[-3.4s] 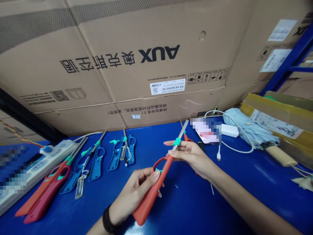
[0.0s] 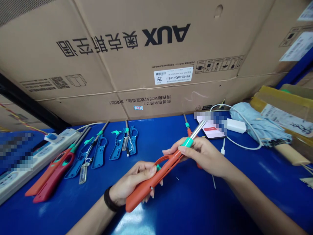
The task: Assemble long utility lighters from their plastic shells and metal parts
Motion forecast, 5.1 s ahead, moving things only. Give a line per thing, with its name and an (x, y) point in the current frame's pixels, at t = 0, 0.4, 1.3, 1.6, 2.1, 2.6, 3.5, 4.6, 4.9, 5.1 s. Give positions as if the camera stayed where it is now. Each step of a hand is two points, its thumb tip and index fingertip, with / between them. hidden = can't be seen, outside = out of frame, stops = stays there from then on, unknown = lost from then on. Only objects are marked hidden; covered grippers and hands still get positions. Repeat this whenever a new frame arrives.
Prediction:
orange utility lighter with green collar: (168, 164) (166, 163) (165, 164) (157, 181) (157, 178) (153, 178) (154, 179) (154, 154) (153, 155) (153, 157)
left hand: (157, 168)/(161, 182) (162, 168)/(161, 175) (163, 165)/(161, 176) (166, 165)/(168, 183) (161, 163)/(162, 185) (158, 161)/(163, 183) (164, 162)/(168, 176) (145, 152)/(149, 144) (144, 155)/(149, 147) (145, 157)/(149, 149)
right hand: (177, 147)/(167, 152) (176, 136)/(164, 143) (170, 147)/(168, 144) (161, 160)/(158, 160) (164, 150)/(165, 154) (163, 160)/(163, 156) (160, 154)/(159, 154) (160, 161)/(159, 156) (162, 163)/(159, 154) (162, 166)/(159, 158)

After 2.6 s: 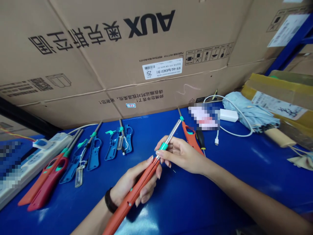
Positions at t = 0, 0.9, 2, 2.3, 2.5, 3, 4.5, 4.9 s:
orange utility lighter with green collar: (148, 174) (149, 175) (148, 150) (147, 151) (146, 153) (147, 155) (156, 166) (155, 164)
left hand: (153, 157)/(159, 177) (158, 158)/(163, 170) (138, 150)/(143, 141) (138, 152)/(142, 144) (138, 154)/(142, 145) (139, 152)/(143, 143) (147, 154)/(146, 157) (143, 150)/(148, 148)
right hand: (156, 155)/(157, 151) (153, 150)/(154, 149) (155, 157)/(154, 152) (156, 158)/(153, 150) (156, 161)/(153, 154) (152, 165)/(154, 163) (151, 156)/(150, 169) (149, 161)/(151, 162)

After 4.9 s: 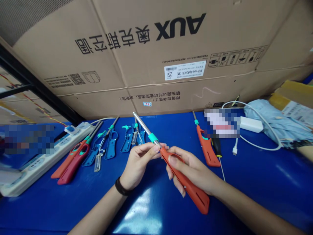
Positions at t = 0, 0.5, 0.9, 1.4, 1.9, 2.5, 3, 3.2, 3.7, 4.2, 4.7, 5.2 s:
orange utility lighter with green collar: (171, 163) (172, 158) (172, 158) (167, 156) (168, 158) (168, 167) (174, 175) (174, 175) (174, 168) (173, 164) (174, 161) (182, 162)
left hand: (160, 147)/(164, 146) (163, 146)/(165, 147) (163, 147)/(165, 148) (160, 146)/(162, 148) (160, 148)/(161, 151) (159, 150)/(161, 145) (165, 180)/(162, 169) (165, 178)/(160, 168) (160, 170)/(155, 163) (158, 158)/(158, 147) (163, 155)/(164, 149) (166, 149)/(166, 152)
right hand: (166, 158)/(166, 160) (168, 160)/(170, 157) (166, 159)/(167, 156) (166, 163)/(167, 158) (166, 166)/(165, 161) (169, 161)/(158, 165) (171, 185)/(159, 170) (174, 176)/(160, 167) (176, 170)/(161, 159) (167, 181)/(159, 161) (169, 164)/(169, 164) (173, 148)/(171, 157)

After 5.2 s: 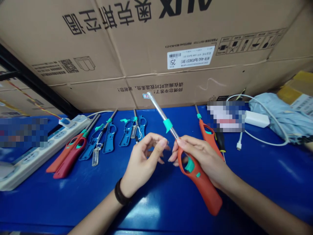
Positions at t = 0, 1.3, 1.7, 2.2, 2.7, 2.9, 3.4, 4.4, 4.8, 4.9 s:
orange utility lighter with green collar: (186, 157) (177, 152) (182, 143) (184, 146) (177, 150) (178, 157) (175, 153) (176, 151) (173, 152) (173, 153)
left hand: (168, 143)/(168, 146) (171, 144)/(190, 163) (175, 158)/(176, 146) (175, 162)/(178, 151) (178, 156)/(179, 153) (180, 157)/(184, 163) (177, 151)/(178, 148) (175, 154)/(178, 152) (173, 152)/(176, 152) (173, 152)/(176, 153)
right hand: (177, 142)/(174, 152) (184, 138)/(178, 138) (188, 137)/(187, 133) (187, 147)/(185, 142) (175, 145)/(174, 145) (173, 147)/(175, 152) (171, 143)/(176, 146) (190, 126)/(182, 124) (179, 135)/(173, 134) (178, 136)/(172, 135)

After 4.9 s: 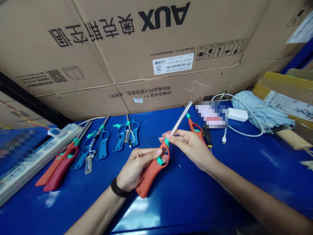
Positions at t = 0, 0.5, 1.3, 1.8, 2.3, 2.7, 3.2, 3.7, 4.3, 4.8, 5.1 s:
orange utility lighter with green collar: (163, 152) (166, 149) (166, 144) (168, 144) (166, 141) (169, 143) (169, 141) (168, 149) (163, 152) stops
left hand: (163, 151)/(167, 152) (165, 146)/(175, 153) (162, 147)/(174, 159) (158, 144)/(169, 167) (154, 139)/(179, 153) (169, 150)/(169, 152) (160, 156)/(159, 147) (169, 167)/(157, 165) (168, 154)/(159, 155) (181, 173)/(182, 167) (186, 172)/(182, 170)
right hand: (166, 135)/(162, 135) (170, 130)/(171, 133) (171, 128)/(164, 132) (175, 126)/(163, 134) (173, 124)/(162, 126) (170, 128)/(173, 130) (169, 130)/(177, 139) (168, 130)/(176, 144) (196, 119)/(199, 126) (204, 139)/(212, 140) (201, 137)/(215, 143)

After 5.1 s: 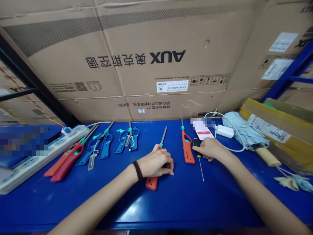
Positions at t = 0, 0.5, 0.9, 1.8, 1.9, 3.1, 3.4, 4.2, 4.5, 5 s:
black and yellow screwdriver: (198, 151) (184, 147) (176, 149) (174, 153) (175, 153) (159, 142) (152, 139) (152, 142) (147, 143) (139, 135)
left hand: (175, 176)/(172, 174) (161, 164)/(163, 166) (154, 177)/(153, 179) (153, 182)/(155, 182) (153, 181)/(154, 182) (166, 186)/(167, 161) (165, 187)/(167, 163) (165, 186)/(165, 165) (165, 185)/(166, 163) (165, 185)/(165, 166)
right hand: (192, 148)/(202, 154) (182, 137)/(184, 142) (177, 140)/(180, 143) (171, 145)/(176, 146) (171, 145)/(176, 146) (163, 143)/(162, 139) (164, 146)/(162, 140) (160, 150)/(160, 142) (154, 160)/(152, 141) (165, 142)/(163, 139)

